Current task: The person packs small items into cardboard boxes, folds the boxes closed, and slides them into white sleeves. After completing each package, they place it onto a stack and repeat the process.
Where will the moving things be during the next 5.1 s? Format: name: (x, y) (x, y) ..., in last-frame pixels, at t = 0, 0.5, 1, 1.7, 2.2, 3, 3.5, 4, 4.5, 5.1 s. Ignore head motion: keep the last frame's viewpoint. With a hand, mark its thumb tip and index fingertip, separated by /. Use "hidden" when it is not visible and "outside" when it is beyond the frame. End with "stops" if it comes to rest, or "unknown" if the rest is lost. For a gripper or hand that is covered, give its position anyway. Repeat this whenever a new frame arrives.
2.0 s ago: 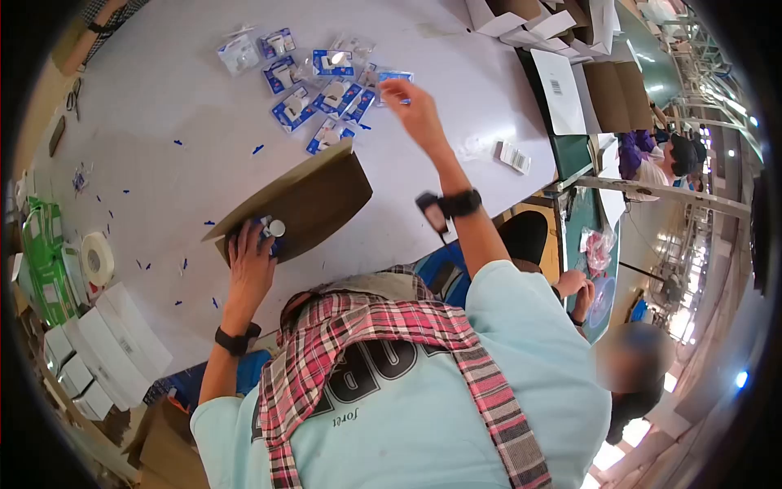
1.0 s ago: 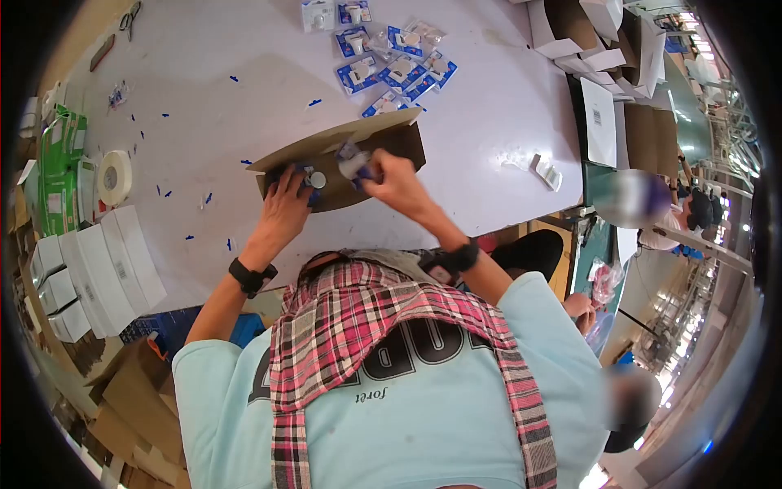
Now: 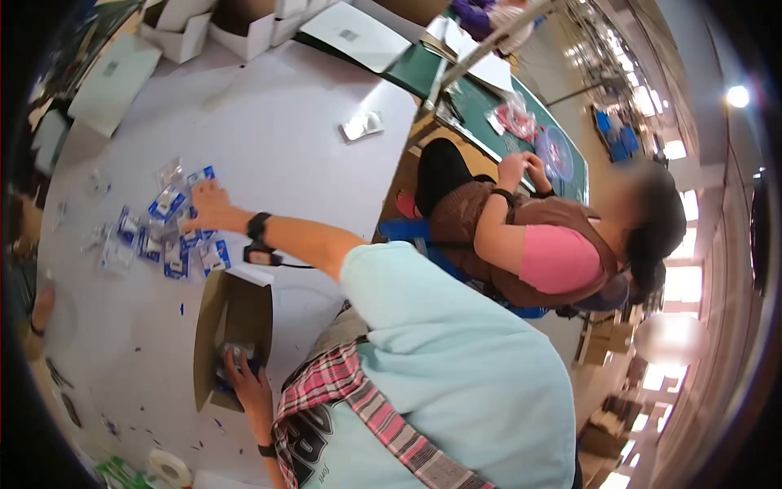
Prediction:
blue blister pack: (193, 222) (212, 202) (227, 320) (237, 345) (238, 346) (236, 348) (237, 348) hidden hidden hidden
blue blister pack: (201, 224) (201, 224) (201, 224) (201, 224) (201, 224) (204, 221) (225, 306) (236, 342) stops
left hand: (262, 371)/(243, 350) (259, 374)/(242, 357) (258, 369)/(242, 357) (256, 365)/(245, 363) (259, 363)/(243, 353) (254, 362)/(246, 355) (254, 361)/(246, 353) (248, 358)/(232, 347) (251, 345)/(238, 338) (253, 345)/(239, 339)
right hand: (188, 229)/(197, 198) (224, 198)/(225, 194) (245, 300)/(230, 287) (252, 327)/(237, 315) (252, 346)/(238, 328) (215, 209)/(222, 209) (248, 291)/(253, 287) (256, 342)/(248, 338) (221, 248)/(218, 251) (220, 183)/(209, 175)

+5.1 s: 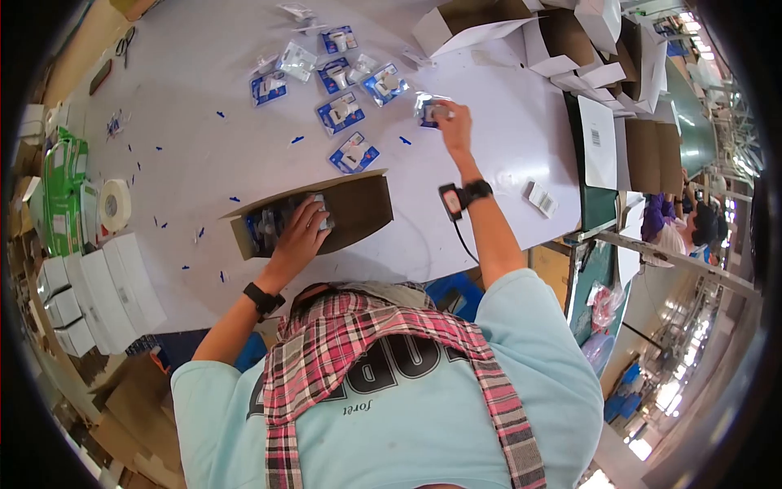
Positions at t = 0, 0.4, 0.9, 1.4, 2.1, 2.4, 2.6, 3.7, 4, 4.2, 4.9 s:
blue blister pack: (431, 110) (338, 218) (336, 210) (335, 211) (333, 212) (335, 210) (335, 211) (334, 208) hidden hidden hidden
blue blister pack: (353, 153) (353, 153) (353, 153) (353, 153) (393, 151) (411, 148) (410, 148) (364, 196) (359, 202) (355, 206) (343, 219)
left hand: (327, 233)/(324, 217) (327, 234)/(326, 216) (335, 238)/(328, 213) (340, 230)/(331, 211) (329, 231)/(328, 218) (328, 232)/(328, 214) (330, 230)/(328, 216) (327, 226)/(327, 212) (327, 225)/(329, 206) (328, 223)/(331, 207) (346, 232)/(350, 201)
right hand: (438, 115)/(438, 101) (349, 221)/(339, 206) (343, 208)/(343, 197) (396, 133)/(386, 125) (407, 152)/(407, 149) (434, 149)/(430, 143) (415, 159)/(409, 147) (368, 211)/(370, 207) (324, 201)/(326, 188) (329, 216)/(319, 194) (345, 215)/(347, 207)

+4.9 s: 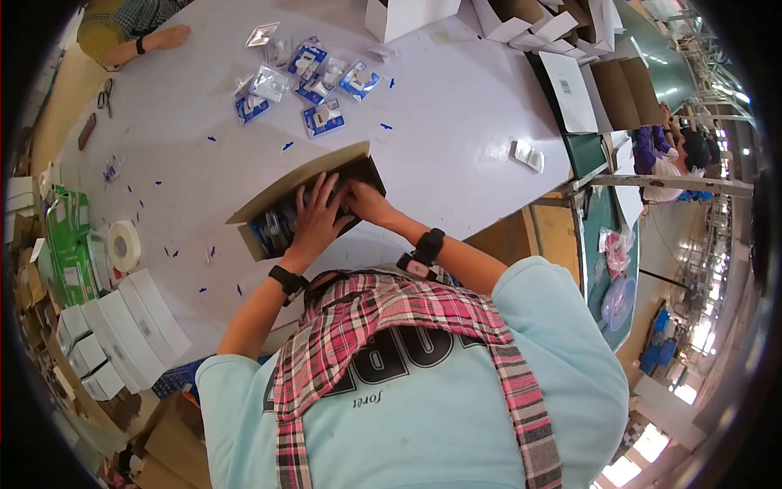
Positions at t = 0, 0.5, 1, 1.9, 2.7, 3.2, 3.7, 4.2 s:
blue blister pack: (342, 202) (337, 187) (336, 197) hidden hidden hidden hidden hidden
blue blister pack: (359, 81) (359, 81) (406, 83) (350, 196) (351, 191) (351, 192) (353, 193) hidden
blue blister pack: (324, 117) (324, 117) (324, 117) (324, 117) (324, 117) (323, 117) (379, 157) (363, 191)
right hand: (344, 202)/(344, 195) (376, 84)/(366, 69) (404, 89)/(403, 73) (345, 200)/(353, 182) (346, 108)/(353, 114) (335, 109)/(339, 111) (410, 133)/(411, 138) (362, 176)/(368, 172)

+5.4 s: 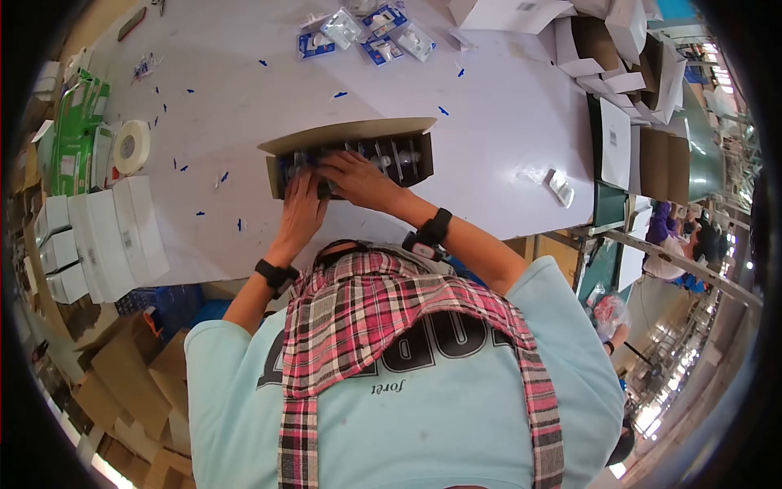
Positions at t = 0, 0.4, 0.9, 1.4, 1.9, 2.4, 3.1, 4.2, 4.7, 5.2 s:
white cardboard box with brown interior: (349, 159) (349, 159) (349, 159) (352, 162) (352, 155) (350, 193) (338, 204) (348, 222) stops
left hand: (322, 197)/(320, 174) (318, 189)/(313, 162) (298, 207)/(257, 164) (276, 163)/(279, 145) (291, 161)/(294, 151) (294, 187)/(297, 177) (285, 191)/(296, 187) (310, 222)/(310, 214) (313, 219)/(312, 213) (309, 208)/(307, 203)
right hand: (334, 188)/(320, 171) (334, 194)/(326, 166) (312, 181)/(294, 168) (429, 140)/(428, 121) (407, 143)/(397, 138) (402, 168)/(394, 156) (408, 175)/(400, 171) (390, 195)/(387, 190) (388, 197)/(385, 191) (382, 185)/(380, 185)

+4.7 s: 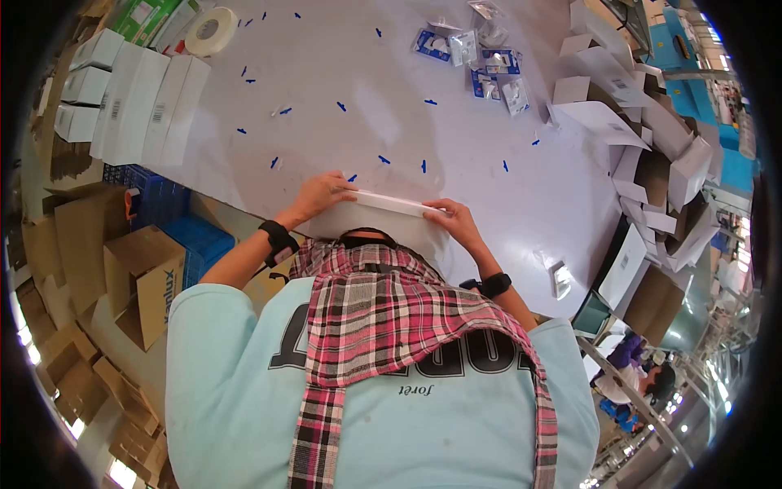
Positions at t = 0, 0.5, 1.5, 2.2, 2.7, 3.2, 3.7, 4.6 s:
white cardboard box with brown interior: (379, 218) (384, 215) (382, 215) (372, 211) (369, 215) (368, 206) (368, 195) (263, 154)
left hand: (352, 197)/(353, 191) (355, 185)/(354, 180) (347, 183)/(351, 179) (345, 191)/(346, 187) (335, 211)/(336, 205) (328, 228)/(325, 222) (365, 224)/(375, 181) (272, 182)/(259, 150)
right hand: (428, 214)/(426, 207) (430, 201)/(426, 200) (430, 204)/(427, 202) (442, 210)/(435, 203) (427, 240)/(429, 228) (395, 235)/(382, 189) (388, 228)/(379, 186) (401, 204)/(408, 167)

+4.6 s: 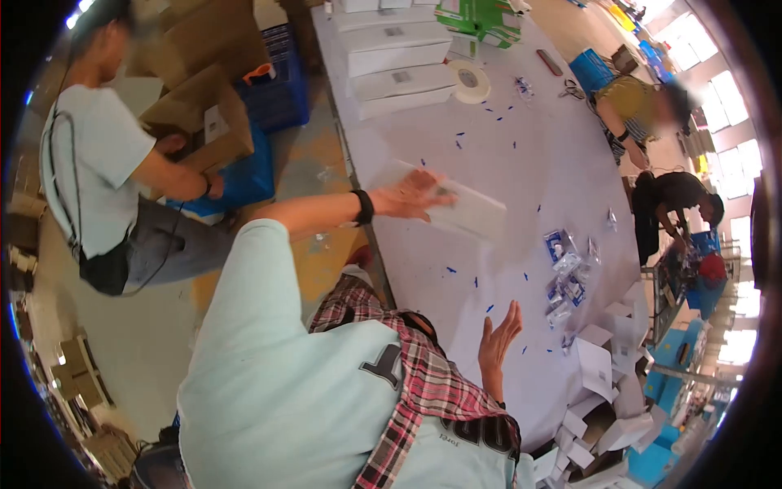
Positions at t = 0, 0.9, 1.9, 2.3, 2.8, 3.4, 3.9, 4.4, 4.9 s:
white cardboard box with brown interior: (450, 204) (407, 113) stops
white cardboard box with brown interior: (595, 364) (595, 364) (595, 364) (595, 364) (601, 368) (539, 364) (460, 289) (441, 258) (441, 258)
left hand: (425, 221)/(455, 200) (403, 131)/(407, 100) (472, 270)/(483, 270) (534, 327)/(540, 327) (611, 379)/(616, 371) (580, 395)/(584, 403) (554, 265)/(575, 257) (523, 205)/(528, 200) (563, 257)/(580, 230)
right hand: (486, 319)/(514, 303) (456, 274)/(467, 261) (459, 372)/(459, 367) (518, 439)/(517, 435) (509, 418)/(509, 413) (575, 410)/(591, 402) (515, 321)/(520, 316) (585, 301)/(587, 299) (593, 249)/(600, 249)

